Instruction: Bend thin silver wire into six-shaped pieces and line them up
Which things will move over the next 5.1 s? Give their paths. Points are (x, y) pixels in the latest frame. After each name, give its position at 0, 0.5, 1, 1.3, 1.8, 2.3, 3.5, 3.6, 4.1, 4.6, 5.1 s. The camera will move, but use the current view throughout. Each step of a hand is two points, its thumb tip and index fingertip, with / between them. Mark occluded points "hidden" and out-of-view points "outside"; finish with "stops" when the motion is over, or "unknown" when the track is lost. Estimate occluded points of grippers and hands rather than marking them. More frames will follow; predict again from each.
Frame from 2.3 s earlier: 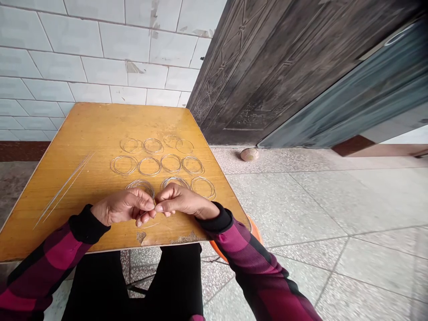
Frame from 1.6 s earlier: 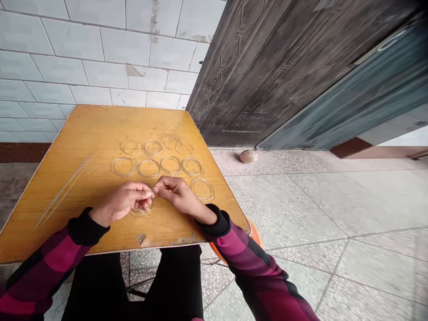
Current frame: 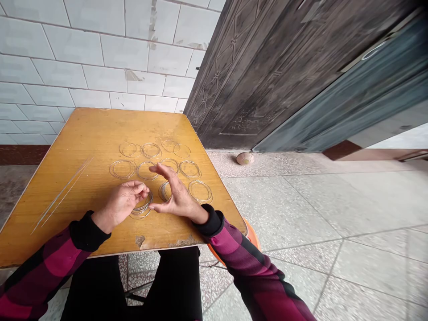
left hand: (144, 187)/(143, 188) (144, 186)/(143, 189) (143, 183)/(140, 185) (141, 182)/(139, 185) (143, 190)/(141, 193) (144, 190)/(142, 196) (146, 180)/(164, 196) (147, 180)/(164, 196) (147, 181)/(161, 192) (148, 180)/(156, 190) (142, 174)/(157, 191)
right hand: (148, 210)/(156, 162) (149, 209)/(156, 160) (151, 208)/(160, 157) (155, 215)/(166, 155) (154, 219)/(154, 164) (159, 208)/(155, 162) (161, 184)/(160, 188) (161, 184)/(160, 188) (163, 184)/(161, 188) (162, 186)/(160, 192) (158, 188)/(158, 193)

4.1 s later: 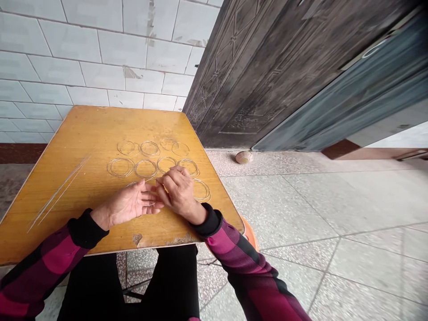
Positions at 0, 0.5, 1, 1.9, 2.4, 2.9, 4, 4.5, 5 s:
thin silver wire: (152, 185) (151, 185) (147, 186) (144, 188) (143, 189) (142, 191) (134, 195) hidden hidden
left hand: (144, 179)/(158, 190) (145, 178)/(153, 188) (139, 172)/(154, 189) (133, 182)/(142, 178) (145, 179)/(149, 179) (137, 172)/(147, 181) (124, 178)/(121, 183) (65, 171)/(66, 173) (73, 178)/(69, 178)
right hand: (160, 182)/(158, 186) (159, 185)/(157, 190) (155, 186)/(155, 192) (157, 184)/(157, 190) (152, 178)/(154, 185) (152, 183)/(150, 179) (147, 189)/(144, 190) (155, 179)/(152, 180) (154, 180)/(151, 181)

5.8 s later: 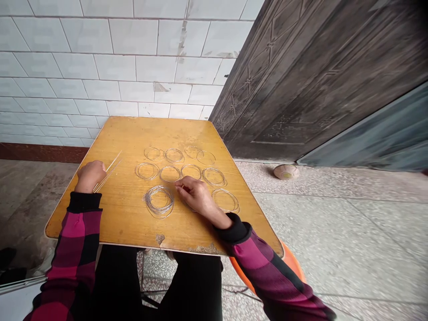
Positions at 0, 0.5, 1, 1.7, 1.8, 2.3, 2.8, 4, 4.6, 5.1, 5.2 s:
thin silver wire: (107, 169) (107, 171) (110, 162) (163, 181) (161, 179) (170, 180) (179, 189) (173, 183) stops
left hand: (102, 176)/(105, 175) (101, 175)/(105, 174) (110, 158)/(112, 154) (154, 170)/(151, 171) (148, 165)/(146, 167) (139, 157)/(145, 172) (141, 159)/(146, 172) (155, 175)/(156, 180) (154, 175)/(154, 181) (161, 179)/(161, 185) (161, 179)/(162, 187)
right hand: (179, 186)/(175, 187) (178, 187)/(175, 188) (177, 185)/(174, 187) (172, 211)/(164, 201) (176, 210)/(167, 201) (204, 185)/(192, 183) (212, 168)/(191, 178) (197, 180)/(192, 180) (188, 175)/(184, 177) (186, 180)/(183, 183) (185, 180)/(183, 185)

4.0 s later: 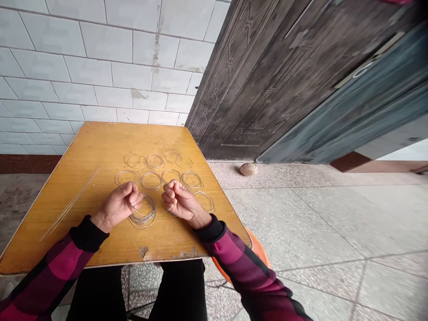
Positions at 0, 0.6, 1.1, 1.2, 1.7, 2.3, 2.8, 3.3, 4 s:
thin silver wire: (153, 192) (153, 191) (151, 190) (152, 192) (153, 205) (153, 213) (153, 220) (153, 208) (157, 201)
left hand: (133, 185)/(135, 190) (133, 186)/(133, 192) (141, 189)/(142, 195) (141, 189)/(142, 196) (148, 201)/(147, 210) (150, 210)/(146, 220) (153, 221)/(148, 228) (151, 206)/(151, 211) (146, 200)/(148, 200)
right hand: (176, 187)/(171, 187) (168, 182)/(164, 184) (165, 188)/(163, 191) (164, 188)/(163, 192) (157, 203)/(157, 205) (154, 216)/(157, 218) (153, 225)/(156, 225) (152, 203)/(154, 207) (154, 206)/(152, 181)

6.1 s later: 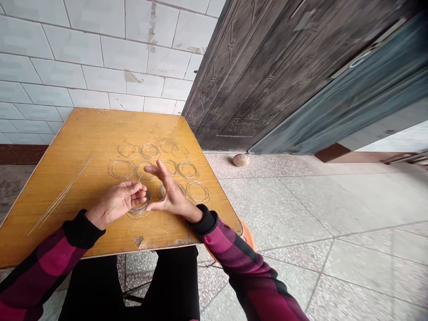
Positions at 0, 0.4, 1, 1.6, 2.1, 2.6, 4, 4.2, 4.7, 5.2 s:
thin silver wire: (152, 188) (152, 188) (152, 189) (151, 191) (152, 195) (150, 200) (147, 192) (145, 193) stops
left hand: (141, 186)/(139, 187) (140, 185)/(138, 186) (140, 185)/(139, 186) (141, 188)/(140, 187) (143, 189)/(142, 189) (146, 194)/(143, 194) (142, 178)/(154, 187) (138, 176)/(151, 187) (126, 175)/(142, 171) (151, 207)/(150, 175)
right hand: (146, 216)/(158, 159) (144, 215)/(160, 160) (145, 219)/(161, 158) (144, 212)/(154, 163) (151, 193)/(145, 173) (149, 193)/(140, 191) (154, 184)/(155, 190) (153, 183)/(155, 189) stops

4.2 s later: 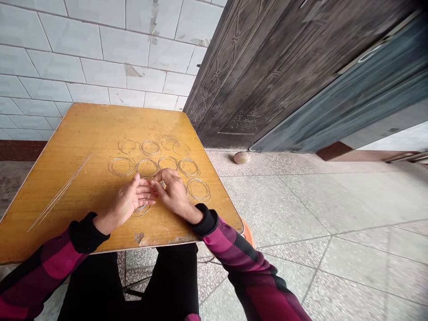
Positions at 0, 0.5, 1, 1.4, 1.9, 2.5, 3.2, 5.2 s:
left hand: (138, 173)/(152, 184) (126, 171)/(143, 168) (152, 204)/(151, 172) (151, 197)/(150, 170) (150, 197)/(150, 171) (152, 200)/(149, 169) (139, 182)/(139, 186) (72, 181)/(66, 181)

